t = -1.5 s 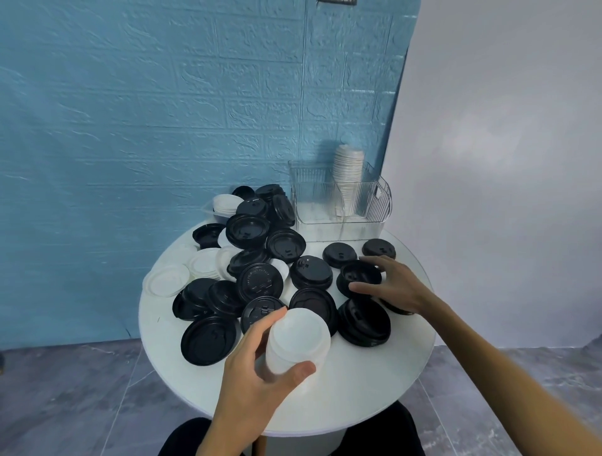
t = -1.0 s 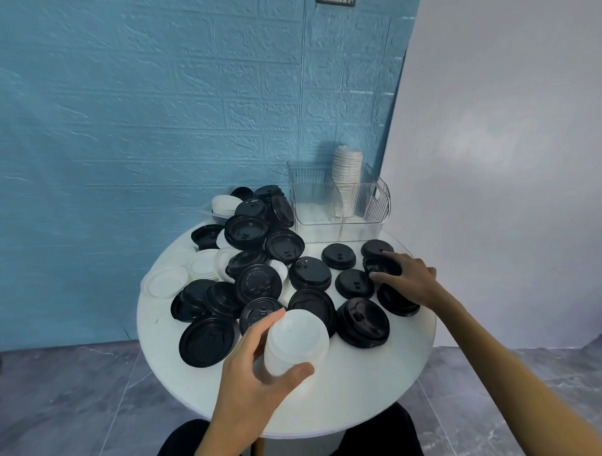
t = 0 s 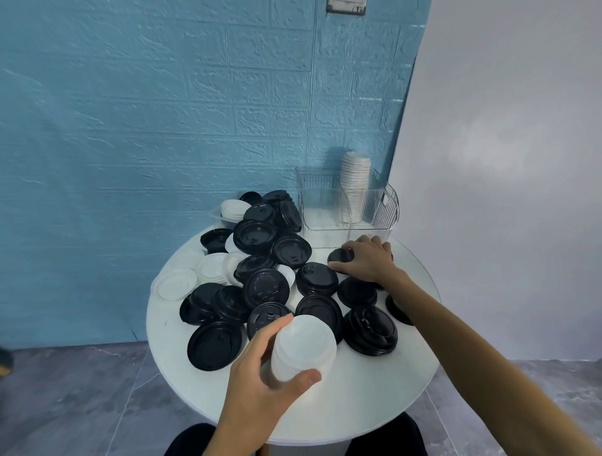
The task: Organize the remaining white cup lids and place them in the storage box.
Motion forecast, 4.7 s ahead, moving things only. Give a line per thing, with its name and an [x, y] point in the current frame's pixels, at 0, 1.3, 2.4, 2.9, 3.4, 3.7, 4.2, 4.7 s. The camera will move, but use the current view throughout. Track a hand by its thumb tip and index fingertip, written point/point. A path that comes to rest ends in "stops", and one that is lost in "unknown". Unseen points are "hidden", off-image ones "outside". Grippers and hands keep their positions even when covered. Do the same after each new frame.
black cup lid: [341, 259] [356, 266] [389, 251] [376, 253] [362, 250] stops
white cup lid: hidden [367, 283] [357, 276] [357, 276] [357, 276] [353, 275] [338, 273] [307, 336]
right hand: [328, 265]/[343, 249] [352, 283]/[354, 256] [378, 264]/[391, 249] [368, 266]/[378, 247] [350, 284]/[350, 259] [342, 287]/[342, 259] [332, 285]/[327, 256] [297, 361]/[287, 326]

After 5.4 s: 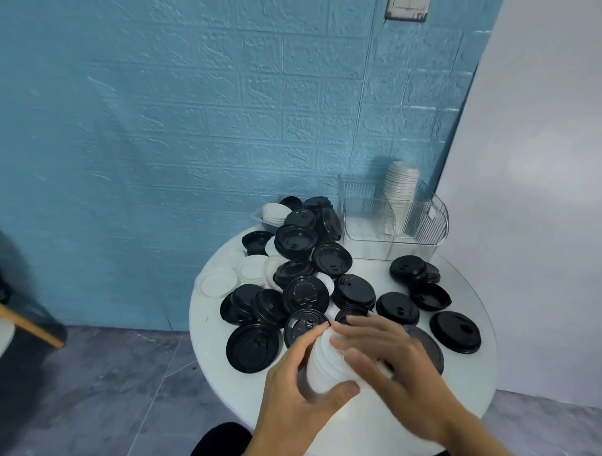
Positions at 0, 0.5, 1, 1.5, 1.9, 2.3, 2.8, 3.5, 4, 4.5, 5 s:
black cup lid: [306, 295] [310, 294] [379, 289] stops
white cup lid: [325, 282] [325, 282] [325, 282] [314, 287] [311, 288] [320, 289] [344, 291] [350, 350] stops
left hand: [362, 389]/[333, 326] [363, 394]/[333, 326] [366, 398]/[333, 327] [364, 398]/[333, 327] [365, 401]/[332, 327] [365, 398]/[334, 325] [362, 398]/[335, 327] [365, 410]/[332, 330] [366, 400]/[336, 327] [355, 400]/[334, 335] [369, 417]/[331, 333]
right hand: [346, 348]/[326, 338] [315, 289]/[314, 273] [393, 286]/[385, 279] [304, 299]/[313, 275] [297, 307]/[311, 275] [308, 305]/[327, 290] [330, 310]/[338, 273] [340, 385]/[337, 322] [337, 386]/[332, 322] [334, 380]/[329, 314] [362, 355]/[351, 335]

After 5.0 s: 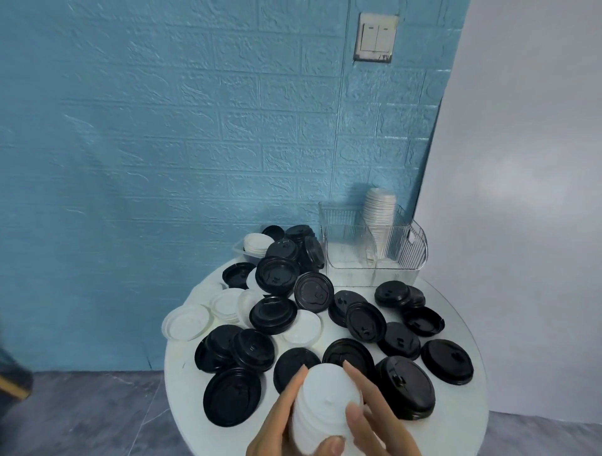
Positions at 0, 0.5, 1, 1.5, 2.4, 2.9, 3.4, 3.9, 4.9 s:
stack of white cup lids: [326, 406] [336, 367] [348, 200] [345, 195] [342, 213] [342, 229] [342, 241] stops
white cup lid: [330, 391] [347, 352] [354, 169] [349, 170] hidden hidden hidden hidden hidden
left hand: outside/[314, 373] [350, 405]/[325, 339] [351, 182]/[341, 170] [348, 180]/[341, 171] [342, 196]/[332, 191] [340, 209]/[329, 204] [339, 221]/[332, 219] [333, 217]/[332, 212] [282, 294]/[287, 278]
right hand: [346, 398]/[334, 375] [356, 371]/[356, 335] [363, 172]/[364, 172] [357, 174]/[358, 173] [352, 191]/[349, 190] [342, 206]/[345, 207] [339, 216]/[337, 217] [335, 220]/[340, 221] [293, 319]/[299, 299]

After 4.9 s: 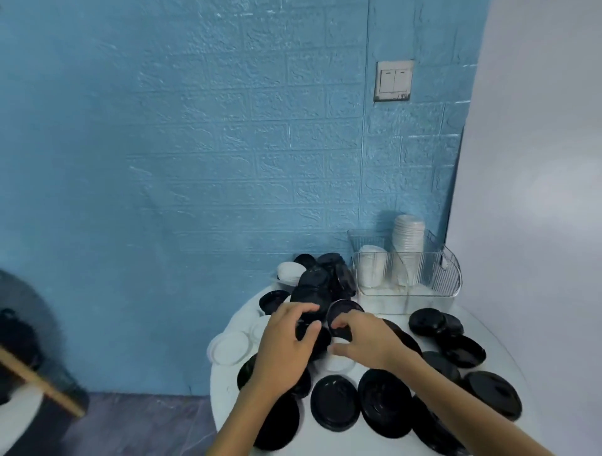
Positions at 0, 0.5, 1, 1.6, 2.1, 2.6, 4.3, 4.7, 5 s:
white cup lid: [337, 357] [335, 350] [348, 345] [361, 371] outside outside hidden outside hidden
white cup lid: hidden hidden hidden hidden hidden hidden [339, 315] [355, 325] outside
left hand: [316, 322]/[320, 306] [311, 384]/[318, 368] [320, 385]/[326, 371] [316, 387]/[317, 360] outside/[352, 455] outside unknown
right hand: [327, 347]/[332, 327] [326, 375]/[341, 345] [343, 377]/[347, 332] [382, 384]/[366, 366] outside [359, 339]/[354, 324] [332, 328]/[338, 301] [337, 342]/[346, 305] outside/[322, 449]

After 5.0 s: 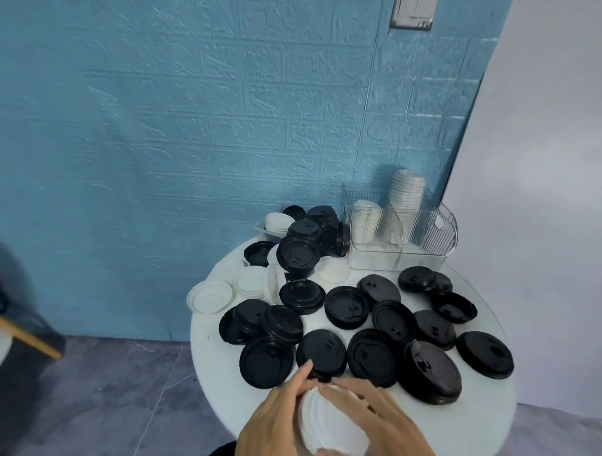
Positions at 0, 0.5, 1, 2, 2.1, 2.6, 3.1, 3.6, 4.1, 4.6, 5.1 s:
white cup lid: [332, 420] [326, 423] [340, 420] [336, 406] [336, 406] [335, 403] hidden hidden hidden hidden hidden
white cup lid: [332, 270] [332, 270] [332, 270] [322, 276] [322, 277] [363, 344] [334, 403] [336, 405] [333, 404] stops
white cup lid: [275, 283] [275, 283] [275, 283] [275, 283] [275, 283] [275, 283] [275, 283] [275, 283] [283, 288] [294, 294] [309, 303]
left hand: [303, 399]/[284, 352] [344, 454]/[331, 374] [351, 446]/[347, 362] [357, 437]/[346, 375] [357, 437]/[346, 375] [360, 445]/[340, 363] outside/[342, 366] [365, 446]/[343, 372] [360, 440]/[339, 366] stops
right hand: [314, 440]/[309, 400] [309, 442]/[294, 400] [321, 431]/[318, 393] [321, 284]/[322, 267] [325, 280]/[325, 267] [367, 340]/[368, 308] [333, 392]/[334, 369] [335, 388]/[333, 367] [244, 282]/[254, 265] [273, 284]/[272, 270] [315, 298]/[309, 273]

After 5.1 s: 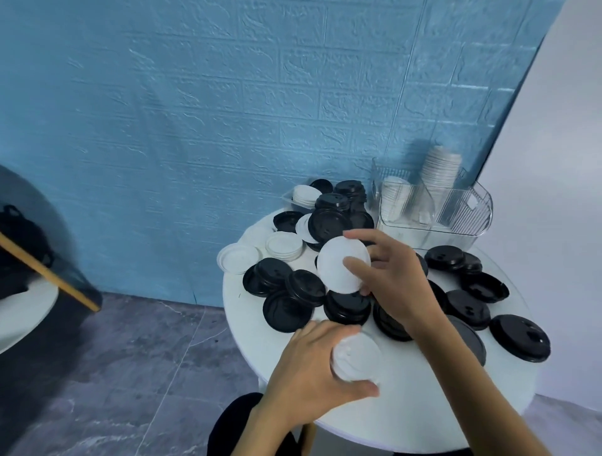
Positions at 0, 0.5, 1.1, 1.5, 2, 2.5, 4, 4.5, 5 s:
white cup lid: [342, 264] [360, 354] [359, 354] [359, 355] [360, 355] [358, 356] hidden hidden hidden
white cup lid: [238, 258] [238, 258] [238, 258] [238, 258] [238, 258] [229, 258] [357, 352] stops
left hand: [381, 393]/[363, 328] [384, 408]/[364, 316] [388, 399]/[363, 325] [388, 394]/[364, 322] [387, 393]/[363, 323] [380, 384]/[359, 323] [375, 392]/[362, 314] [379, 389]/[364, 316] [376, 383]/[367, 323]
right hand: [347, 261]/[343, 236] [366, 343]/[362, 323] [363, 343]/[354, 323] [366, 335]/[354, 329] [342, 286]/[342, 287] [212, 276]/[215, 238] [352, 376]/[355, 339] [364, 371]/[355, 341] [362, 294]/[358, 290]

